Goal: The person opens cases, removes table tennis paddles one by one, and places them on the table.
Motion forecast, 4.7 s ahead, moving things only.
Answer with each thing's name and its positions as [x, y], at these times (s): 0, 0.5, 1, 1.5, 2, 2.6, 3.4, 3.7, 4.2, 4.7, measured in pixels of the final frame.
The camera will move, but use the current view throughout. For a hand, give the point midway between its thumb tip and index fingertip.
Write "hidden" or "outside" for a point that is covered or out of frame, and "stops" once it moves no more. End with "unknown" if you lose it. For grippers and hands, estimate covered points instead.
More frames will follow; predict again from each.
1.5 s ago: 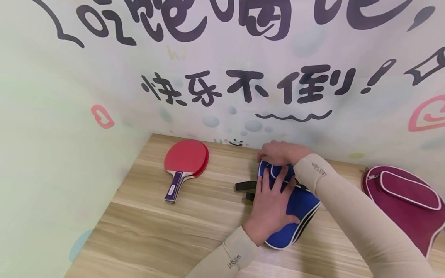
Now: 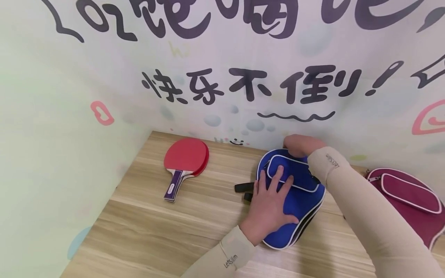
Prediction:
right hand: [288, 152] [301, 154] [308, 156] [320, 163] [331, 182] [324, 211] [300, 245] [287, 255] [266, 252] [269, 257]

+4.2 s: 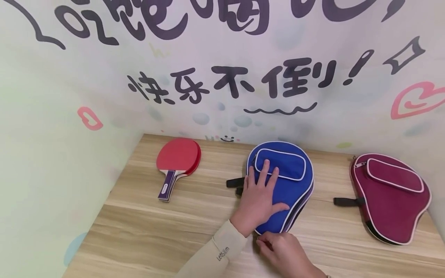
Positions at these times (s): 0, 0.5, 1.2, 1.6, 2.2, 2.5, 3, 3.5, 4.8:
blue paddle case: [279, 188] [279, 188] [279, 189] [278, 188] [271, 182] [258, 182] [249, 185] stops
right hand: [258, 243] [261, 248] [317, 165] [309, 166] [308, 172] stops

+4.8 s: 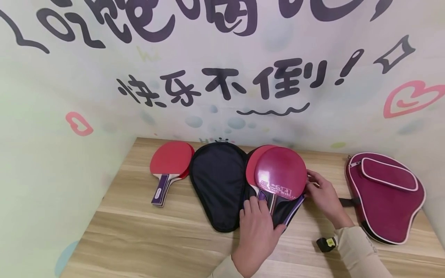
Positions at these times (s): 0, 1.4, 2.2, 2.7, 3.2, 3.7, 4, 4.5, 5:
dark red paddle with dark brown handle: [280, 181] [274, 174] [224, 151] [166, 157] [156, 162] [165, 162] stops
left hand: [274, 215] [257, 190] [207, 177] [156, 179] [147, 183] [158, 184] [159, 185] [182, 173] [263, 207]

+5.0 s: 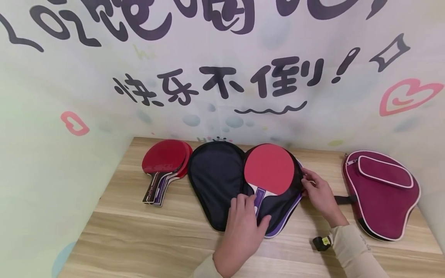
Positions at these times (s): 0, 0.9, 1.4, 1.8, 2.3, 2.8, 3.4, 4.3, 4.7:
light red paddle with purple handle: [268, 176] [267, 176] [259, 171] [214, 147] [168, 151] [160, 156] [163, 160] stops
left hand: [261, 206] [251, 198] [242, 188] [200, 174] [160, 175] [153, 176] [156, 178] [182, 181] [193, 188]

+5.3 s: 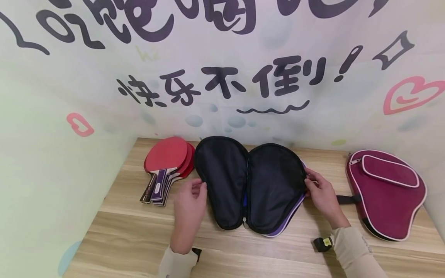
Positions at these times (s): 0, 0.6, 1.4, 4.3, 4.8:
blue paddle case: [248, 188] [270, 186] stops
maroon paddle case: [386, 193] [386, 193] [386, 193] [375, 197] [373, 198]
left hand: [203, 182] [263, 200] [279, 209] unknown
right hand: [305, 172] [305, 172] [305, 172] [389, 178] [388, 181]

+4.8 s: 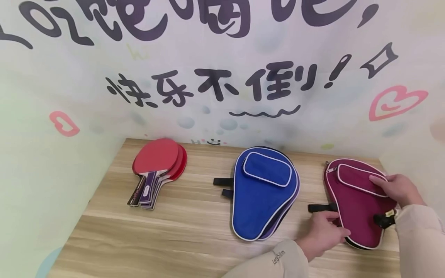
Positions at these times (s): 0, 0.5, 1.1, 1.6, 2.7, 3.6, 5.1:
maroon paddle case: [359, 201] [356, 195] [312, 191] [266, 194] [262, 196] stops
right hand: [373, 184] [371, 172] [334, 163] [292, 169] [284, 174] [282, 171] [237, 153]

